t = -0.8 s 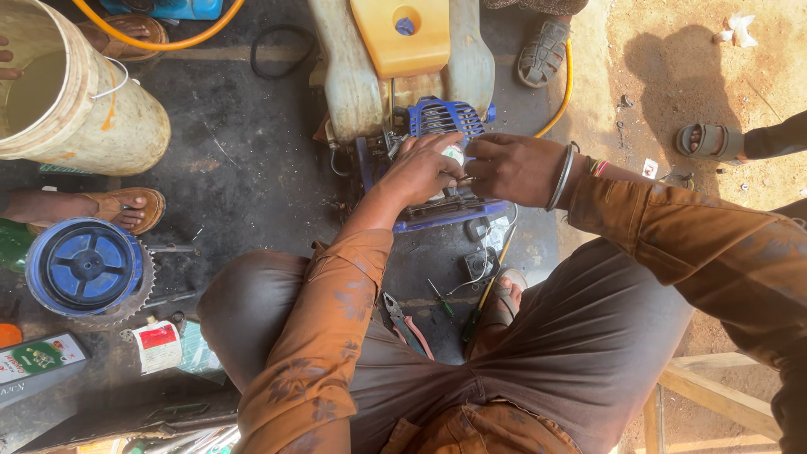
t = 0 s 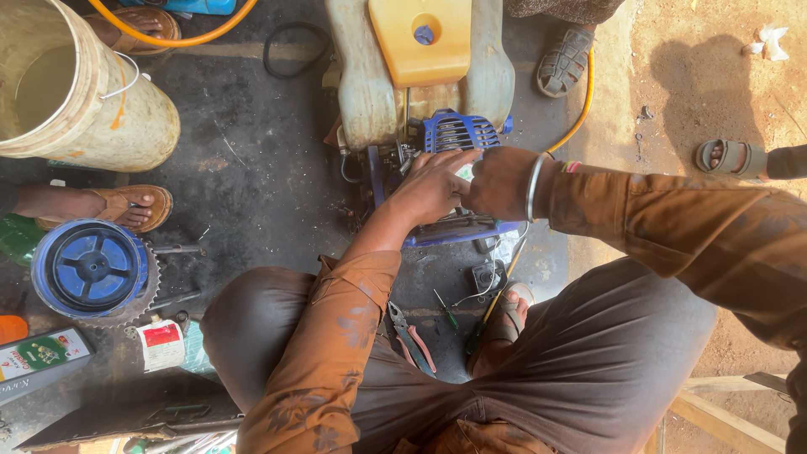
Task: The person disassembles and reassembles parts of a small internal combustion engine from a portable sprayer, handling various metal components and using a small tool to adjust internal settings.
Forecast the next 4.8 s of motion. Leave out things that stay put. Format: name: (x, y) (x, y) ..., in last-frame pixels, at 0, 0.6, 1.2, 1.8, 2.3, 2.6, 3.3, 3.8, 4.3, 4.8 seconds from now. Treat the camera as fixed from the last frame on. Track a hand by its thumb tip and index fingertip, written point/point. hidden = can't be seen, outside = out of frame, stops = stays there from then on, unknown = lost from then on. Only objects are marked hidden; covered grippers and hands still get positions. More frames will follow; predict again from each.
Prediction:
teal T-handle hex key: (477, 200) (477, 198) (506, 155) (502, 164) (481, 170) hidden hidden hidden hidden hidden
left hand: (458, 205)/(466, 201) (459, 203)/(470, 197) (470, 173)/(479, 162) (470, 168)/(471, 161) (468, 172)/(468, 163) (468, 167)/(465, 164) (472, 165)/(473, 161) (474, 161)/(469, 157) (468, 163)/(469, 155) (468, 166)/(470, 159)
right hand: (483, 199)/(481, 196) (495, 211)/(474, 203) (485, 156)/(497, 139) (502, 162)/(479, 151) (487, 186)/(484, 143) (494, 170)/(491, 157) (495, 160)/(499, 154) (508, 158)/(487, 145) (509, 161)/(488, 152) (524, 158)/(486, 152)

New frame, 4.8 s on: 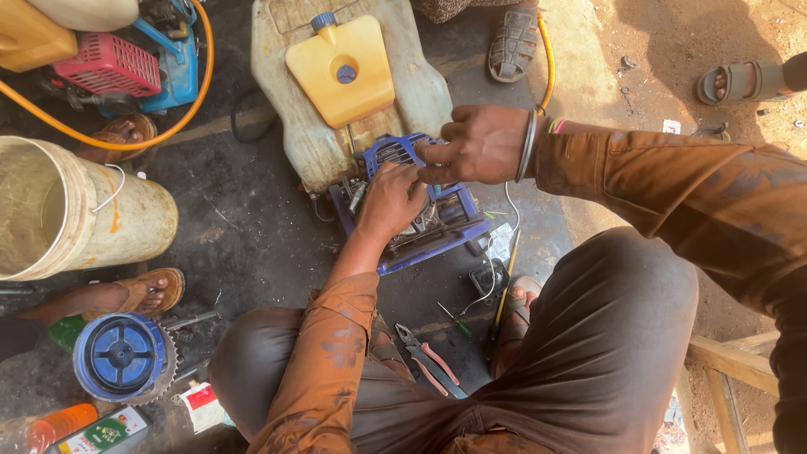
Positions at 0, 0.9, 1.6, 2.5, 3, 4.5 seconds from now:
teal T-handle hex key: hidden (285, 64) (269, 362) (242, 326) stops
square black air filter housing: (488, 277) (488, 277) (488, 277) (488, 277) (493, 276) (315, 304)
small black plastic cover: (478, 243) (478, 243) (478, 243) (490, 239) (489, 259) (360, 302)
left hand: (423, 183)/(423, 176) (330, 142)/(338, 144) (281, 369)/(292, 370) (410, 308)/(400, 312) (413, 299)/(404, 297) (318, 316)/(300, 319)
right hand: (457, 166)/(418, 171) (466, 191)/(476, 153) (539, 193)/(530, 202) (496, 248)/(497, 243) (480, 265)/(488, 261) (384, 335)/(370, 316)

